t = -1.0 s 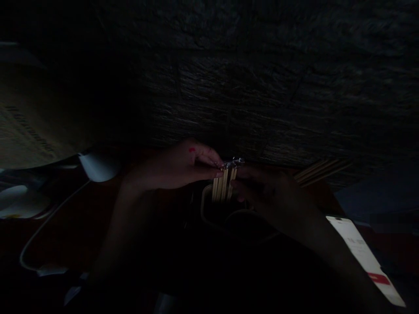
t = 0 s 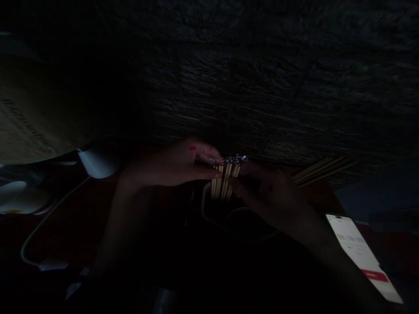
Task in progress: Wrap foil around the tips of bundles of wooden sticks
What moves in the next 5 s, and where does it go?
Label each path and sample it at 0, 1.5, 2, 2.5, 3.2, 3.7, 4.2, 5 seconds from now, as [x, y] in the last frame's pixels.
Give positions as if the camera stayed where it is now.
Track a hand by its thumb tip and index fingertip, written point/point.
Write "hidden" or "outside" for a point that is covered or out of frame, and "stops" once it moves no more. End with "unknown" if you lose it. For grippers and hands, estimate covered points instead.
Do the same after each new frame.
right hand: [234, 180]/[230, 179] [233, 182]/[229, 180] [232, 184]/[226, 179] [237, 182]/[229, 176] [249, 179]/[239, 174] [234, 182]/[227, 175] [233, 182]/[227, 178] [234, 183]/[229, 173]

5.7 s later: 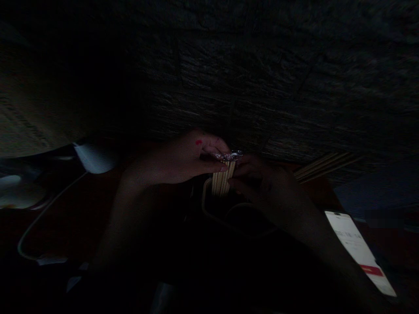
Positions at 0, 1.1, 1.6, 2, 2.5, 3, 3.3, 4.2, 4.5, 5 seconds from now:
left hand: [226, 167]/[233, 164] [229, 166]/[233, 160] [227, 164]/[232, 159] [227, 164]/[232, 161] [227, 164]/[232, 160] [231, 162]/[233, 162] [231, 163]/[235, 161] stops
right hand: [233, 179]/[229, 168] [234, 179]/[230, 169] [239, 178]/[233, 169] [235, 178]/[227, 170] [235, 178]/[227, 175] [235, 178]/[228, 173] [233, 178]/[227, 173] [234, 178]/[228, 173] [234, 177]/[230, 171] [227, 185]/[224, 173]

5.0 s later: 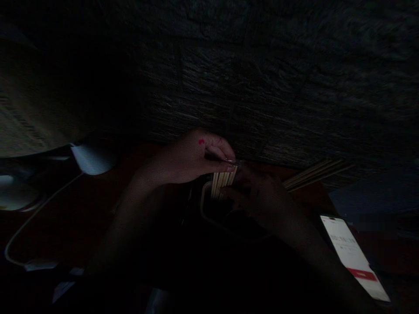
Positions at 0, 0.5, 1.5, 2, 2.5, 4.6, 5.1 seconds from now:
left hand: [233, 168]/[235, 164] [232, 168]/[235, 164] [221, 175]/[224, 171] stops
right hand: [226, 188]/[223, 177] [227, 189]/[222, 181] [228, 187]/[223, 182] [227, 186]/[222, 180] [228, 186]/[223, 183] [231, 186]/[223, 187] [231, 184]/[228, 186]

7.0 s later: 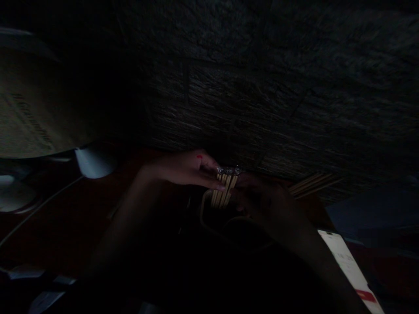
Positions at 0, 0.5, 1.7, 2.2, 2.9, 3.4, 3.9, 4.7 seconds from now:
right hand: [234, 191]/[228, 186] [234, 191]/[227, 182] [235, 194]/[229, 188] [232, 192]/[227, 184] [226, 195]/[226, 179] [229, 193]/[227, 178] [232, 193]/[228, 176] [239, 198]/[230, 186]

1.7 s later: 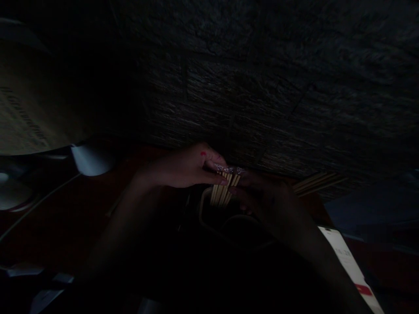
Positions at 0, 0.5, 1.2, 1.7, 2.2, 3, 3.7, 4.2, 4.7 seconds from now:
left hand: [229, 182]/[229, 184] [231, 183]/[231, 183] [223, 189]/[231, 181] [223, 186]/[230, 185] [229, 186]/[233, 187] [231, 200]/[234, 179] [230, 193]/[229, 184] [217, 185]/[216, 174] [224, 192]/[221, 181]
right hand: [235, 191]/[229, 185] [231, 189]/[227, 182] [226, 192]/[226, 176] [229, 191]/[227, 175] [231, 190]/[228, 173] [239, 195]/[230, 183] [232, 186]/[227, 191] [233, 188]/[225, 186] [228, 191]/[226, 193]

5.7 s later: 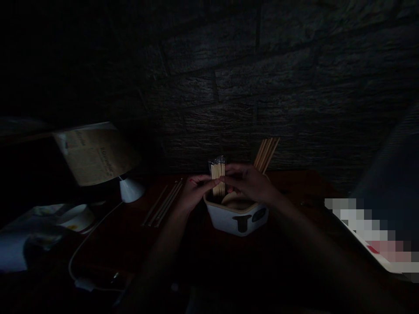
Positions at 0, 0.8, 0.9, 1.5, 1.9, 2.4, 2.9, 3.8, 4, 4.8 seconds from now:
left hand: [220, 180]/[218, 179] [219, 179]/[219, 176] [218, 178]/[218, 175] [216, 176]/[214, 172] [214, 176]/[213, 172] [216, 178]/[213, 173] [216, 176]/[214, 172] [215, 176]/[214, 171] [216, 178]/[215, 172] [222, 177]/[221, 168]
right hand: [221, 179]/[216, 176] [222, 176]/[219, 180] [222, 177]/[221, 180] [221, 177]/[225, 182] [220, 179]/[220, 181] [221, 176]/[221, 181] [218, 179]/[222, 183] [222, 177]/[220, 175] stops

